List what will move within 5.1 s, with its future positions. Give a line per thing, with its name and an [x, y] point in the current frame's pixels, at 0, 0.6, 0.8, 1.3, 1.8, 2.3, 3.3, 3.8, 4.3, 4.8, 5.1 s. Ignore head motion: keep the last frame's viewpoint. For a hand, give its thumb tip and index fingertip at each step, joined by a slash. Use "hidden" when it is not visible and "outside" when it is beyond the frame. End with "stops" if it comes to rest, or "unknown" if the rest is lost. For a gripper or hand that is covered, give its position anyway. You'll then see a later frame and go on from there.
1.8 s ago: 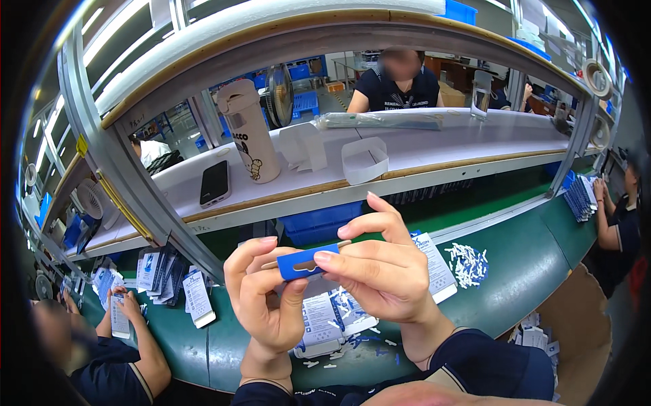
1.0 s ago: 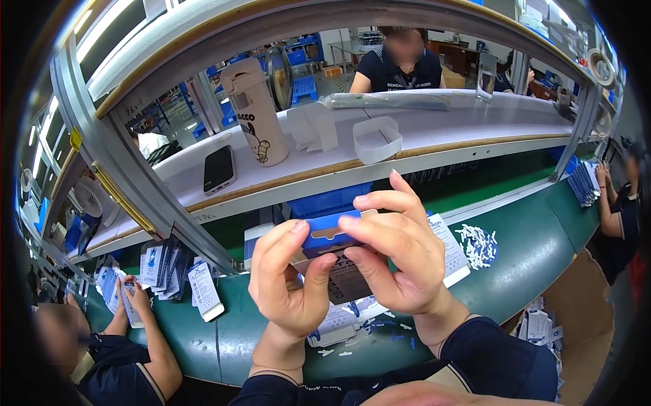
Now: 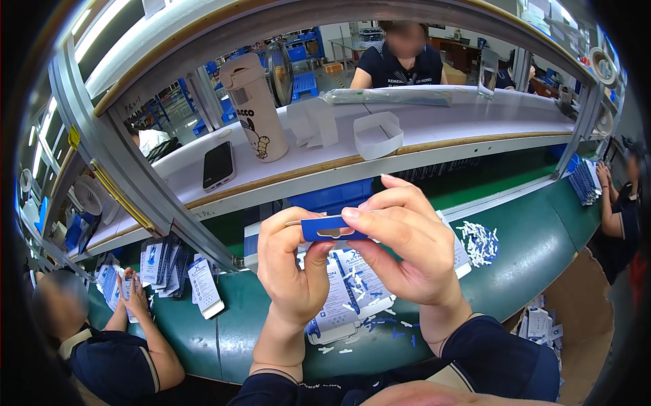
blue and white Axtron battery box: [338, 235] [336, 224] [337, 220] [339, 228] [338, 231] [340, 234] [340, 244] [339, 243] [344, 239] [343, 237] [330, 249]
left hand: [335, 236]/[313, 228] [331, 235]/[312, 214] [339, 229]/[320, 212] [340, 237]/[316, 235] [341, 237]/[316, 220] [345, 247]/[327, 241] [337, 235]/[325, 234] [337, 230]/[324, 230] [347, 228]/[335, 230] [345, 231]/[335, 227] [314, 257]/[299, 227]
right hand: [353, 242]/[345, 213] [362, 240]/[343, 224] [355, 240]/[342, 223] [357, 243]/[342, 228] [358, 245]/[345, 233] [362, 242]/[353, 236] [348, 236]/[343, 226] [347, 231]/[341, 224] [356, 232]/[352, 225] [354, 230]/[354, 223] [345, 262]/[343, 220]

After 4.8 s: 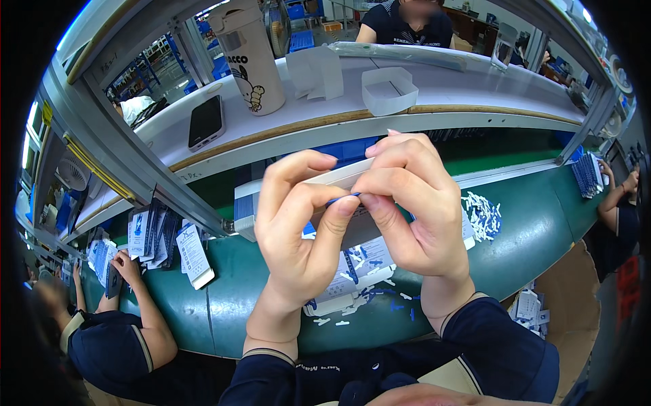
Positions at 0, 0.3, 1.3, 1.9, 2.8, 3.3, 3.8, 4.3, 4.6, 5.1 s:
blue and white Axtron battery box: [352, 205] [341, 220] [350, 262] [358, 263] [350, 274] [326, 230] [281, 224] [391, 205] [424, 205] [425, 202]
left hand: [356, 199]/[343, 193] [322, 233]/[301, 194] [294, 285]/[271, 239] [288, 260]/[276, 232] [381, 291]/[307, 263] [245, 250]/[233, 239] [270, 203]/[268, 205] [359, 220]/[339, 178] [308, 246]/[303, 213] [312, 247]/[309, 218]
right hand: [365, 197]/[368, 189] [356, 237]/[361, 186] [389, 240]/[382, 207] [388, 248]/[394, 225] [397, 346]/[405, 267] [327, 260]/[331, 204] [308, 250]/[318, 151] [380, 217]/[372, 158] [407, 204]/[414, 163] [405, 200]/[415, 160]

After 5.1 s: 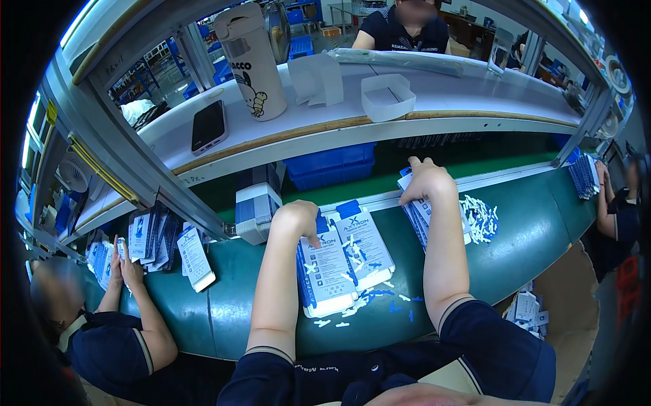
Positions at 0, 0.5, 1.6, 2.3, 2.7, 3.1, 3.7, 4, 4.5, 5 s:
blue and white Axtron battery box: [423, 205] [430, 205] [427, 186] [427, 186] [427, 186] [427, 186] hidden hidden hidden hidden
blue and white Axtron battery box: [325, 267] [328, 264] [334, 247] [340, 200] [353, 159] [368, 165] [371, 164] stops
left hand: [312, 250]/[309, 221] [314, 244]/[308, 216] [319, 207]/[318, 196] [301, 174]/[304, 170] [298, 170]/[299, 136] [305, 182]/[311, 148] [313, 187]/[321, 159] [318, 185]/[325, 161] [318, 185]/[319, 164] [316, 184]/[322, 169]
right hand: [404, 203]/[413, 164] [414, 201]/[424, 167] [370, 235]/[356, 177] [361, 276]/[328, 165] [368, 196]/[354, 119] [381, 172]/[353, 127] [386, 170]/[353, 132] [387, 170]/[356, 134] [389, 167]/[358, 131] [392, 172]/[357, 133]

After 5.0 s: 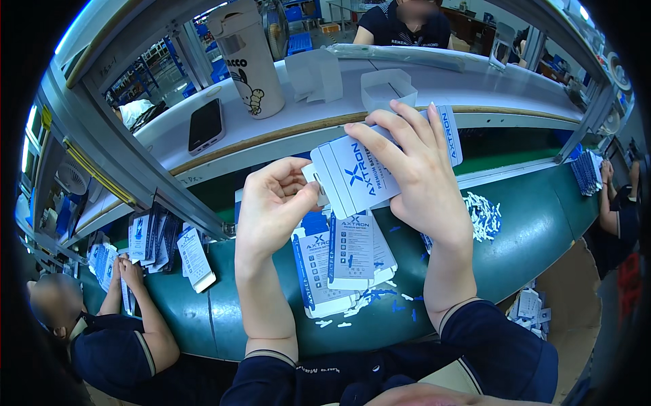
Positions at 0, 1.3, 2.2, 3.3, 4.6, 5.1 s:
blue and white Axtron battery box: [377, 165] [364, 174] [363, 170] stops
left hand: [316, 184]/[322, 167] [312, 183]/[314, 182] [311, 187]/[306, 190] [325, 185]/[330, 166] [326, 187]/[329, 171] [327, 185]/[327, 172]
right hand: [394, 170]/[358, 130] [382, 178]/[343, 135] [379, 176]/[339, 134] [381, 169]/[345, 130] [377, 177]/[346, 129] [380, 176]/[347, 130]

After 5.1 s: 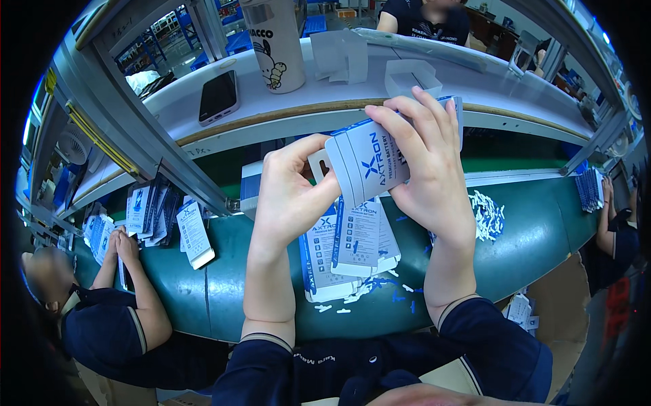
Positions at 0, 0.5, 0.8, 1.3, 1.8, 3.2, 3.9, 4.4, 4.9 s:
blue and white Axtron battery box: [387, 154] [389, 155] [390, 154] [388, 154] [389, 149] [410, 167] [407, 163] [411, 162] [409, 138]
left hand: [344, 168]/[344, 154] [343, 168]/[343, 156] [344, 167]/[340, 159] [340, 167]/[339, 159] [345, 160]/[341, 143] [372, 183]/[361, 180] [370, 181]/[357, 181] [376, 176]/[358, 177] [381, 180]/[376, 180]
right hand: [398, 164]/[374, 113] [401, 164]/[376, 114] [403, 163]/[377, 114] [401, 163]/[376, 115] [398, 162]/[382, 106] [450, 141]/[397, 125] [454, 140]/[393, 126] [463, 132]/[395, 121] [449, 130]/[405, 124]

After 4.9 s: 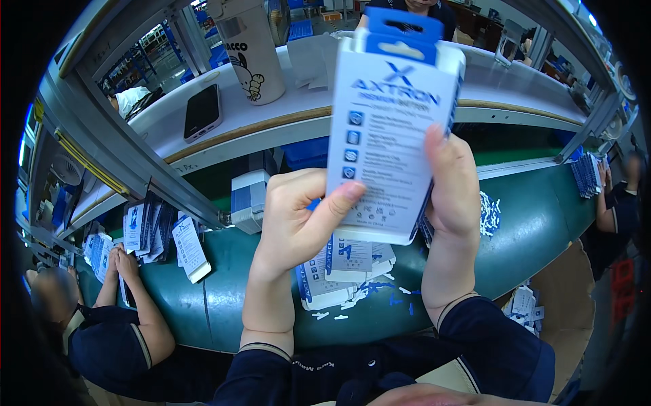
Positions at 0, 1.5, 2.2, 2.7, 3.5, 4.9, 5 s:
blue and white Axtron battery box: [387, 142] [340, 170] [339, 173] [341, 179] [349, 161] [355, 159] [358, 162]
left hand: [361, 187]/[358, 187] [320, 147]/[300, 124] [325, 153]/[301, 140] [329, 152]/[316, 150] [333, 153]/[322, 144] [340, 157]/[319, 140] [343, 156]/[319, 142]
right hand: [426, 130]/[382, 128] [368, 151]/[381, 98] [361, 159]/[365, 114] [359, 155]/[354, 119] [364, 149]/[352, 133] [362, 153]/[351, 147] [365, 153]/[357, 144]

